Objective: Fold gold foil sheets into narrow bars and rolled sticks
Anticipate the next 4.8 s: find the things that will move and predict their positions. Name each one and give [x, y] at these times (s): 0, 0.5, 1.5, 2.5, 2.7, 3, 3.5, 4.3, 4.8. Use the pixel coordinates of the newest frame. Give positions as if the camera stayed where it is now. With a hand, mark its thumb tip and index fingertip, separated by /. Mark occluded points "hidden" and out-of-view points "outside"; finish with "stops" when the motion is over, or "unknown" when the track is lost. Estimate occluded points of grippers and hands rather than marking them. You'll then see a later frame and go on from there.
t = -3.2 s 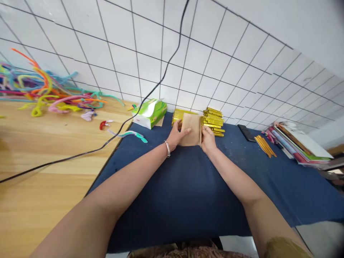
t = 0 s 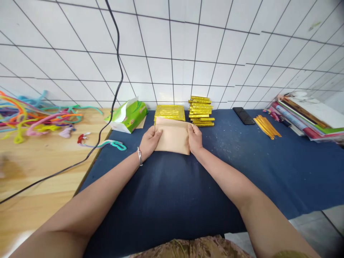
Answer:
left hand: [162, 131]/[162, 133] [162, 129]/[163, 130] [162, 129]/[163, 129] [163, 141]/[165, 138] [161, 140]/[162, 141] [161, 138]/[162, 139] [161, 135]/[156, 138] [159, 131]/[162, 136] [160, 132]/[164, 135]
right hand: [190, 126]/[187, 128] [196, 124]/[192, 125] [184, 144]/[179, 138] [185, 142]/[182, 137] [185, 140]/[183, 138] [186, 139]/[184, 140] [188, 138]/[188, 141] [187, 137]/[188, 138] [188, 136]/[188, 133]

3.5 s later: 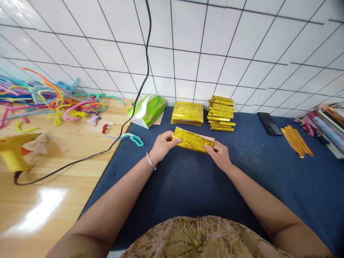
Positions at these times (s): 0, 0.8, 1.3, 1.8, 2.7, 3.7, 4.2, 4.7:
gold foil sheet with tan paper back: [193, 141] [193, 142] [193, 143] [194, 143] [193, 145] [191, 147] [193, 147] [194, 148]
left hand: [181, 141]/[175, 141] [179, 136]/[180, 140] [180, 137]/[182, 140] [181, 137]/[181, 138] [180, 137]/[180, 140] [179, 139]/[175, 140] [183, 143]/[185, 142] [185, 149]/[189, 145]
right hand: [207, 147]/[206, 149] [206, 145]/[206, 145] [207, 144]/[207, 140] [208, 144]/[208, 139] [208, 143]/[208, 138] [204, 144]/[203, 145] stops

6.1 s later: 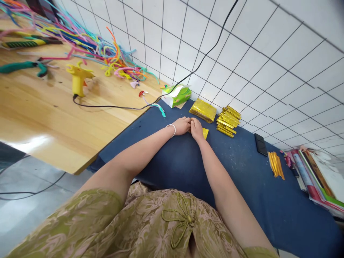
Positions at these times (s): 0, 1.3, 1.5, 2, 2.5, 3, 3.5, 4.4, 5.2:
left hand: [191, 129]/[190, 128] [196, 131]/[196, 123] [195, 131]/[195, 122] [194, 132]/[195, 123] [200, 131]/[199, 123] [194, 131]/[194, 123] [193, 132]/[195, 123] [197, 132]/[197, 125] [189, 128]/[189, 119]
right hand: [193, 121]/[190, 119] [198, 134]/[201, 127] [197, 133]/[202, 126] [192, 128]/[195, 122] [197, 133]/[199, 125] [199, 134]/[203, 128] [190, 126]/[193, 120] [198, 133]/[200, 126] [208, 137]/[210, 132]

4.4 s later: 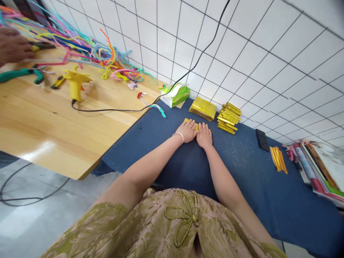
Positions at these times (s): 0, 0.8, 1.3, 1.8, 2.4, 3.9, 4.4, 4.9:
gold foil sheet with tan paper back: [196, 127] [197, 129] [195, 126] [196, 126] [201, 130] [198, 130] [202, 132] [194, 128]
left hand: [198, 131]/[197, 124] [190, 128]/[189, 118] [190, 127]/[188, 117] [192, 131]/[195, 123] [189, 134]/[195, 127] [194, 131]/[195, 123] [190, 132]/[194, 124] [189, 127]/[188, 119]
right hand: [199, 132]/[201, 124] [209, 136]/[211, 130] [201, 131]/[209, 120] [192, 138]/[196, 129] [187, 126]/[191, 120] [201, 136]/[207, 129] [189, 131]/[194, 125] [198, 135]/[203, 129]

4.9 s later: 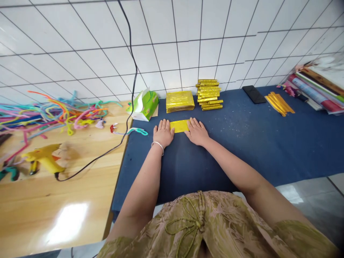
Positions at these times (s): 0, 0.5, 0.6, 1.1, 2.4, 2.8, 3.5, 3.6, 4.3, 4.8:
left hand: [174, 128]/[169, 121] [173, 129]/[168, 120] [172, 128]/[168, 121] [169, 126]/[169, 124] [169, 135]/[171, 133] [169, 129]/[171, 131] [170, 131]/[168, 132] stops
right hand: [186, 131]/[188, 121] [194, 127]/[194, 119] [196, 126]/[198, 118] [195, 127]/[196, 121] [191, 133]/[191, 133] [191, 127]/[193, 133] [192, 130]/[196, 132] stops

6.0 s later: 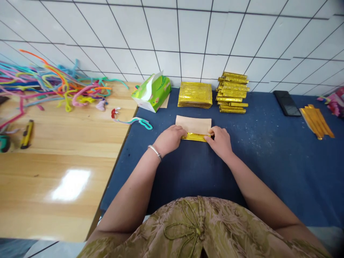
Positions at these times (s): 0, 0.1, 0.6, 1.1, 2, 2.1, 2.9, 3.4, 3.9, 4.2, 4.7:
gold foil sheet with tan paper back: [193, 128] [193, 129] [192, 131] [192, 134] [198, 136] [197, 138] [194, 135] [189, 140] [190, 140] [188, 139] [188, 137]
left hand: [181, 136]/[187, 137] [185, 141]/[190, 137] [195, 158]/[192, 141] [190, 159]/[190, 142] [191, 140]/[186, 131] [191, 139]/[190, 130] [187, 136]/[194, 132] [184, 142]/[186, 132] [183, 144]/[185, 132] [177, 144]/[180, 130] [171, 141]/[177, 132]
right hand: [207, 136]/[210, 134] [207, 136]/[210, 134] [207, 138]/[207, 129] [185, 159]/[189, 140] [190, 191]/[190, 175] [196, 183]/[193, 172] [202, 129]/[196, 121] [195, 139]/[194, 128] [198, 141]/[195, 128] [200, 144]/[197, 127] [206, 145]/[198, 128]

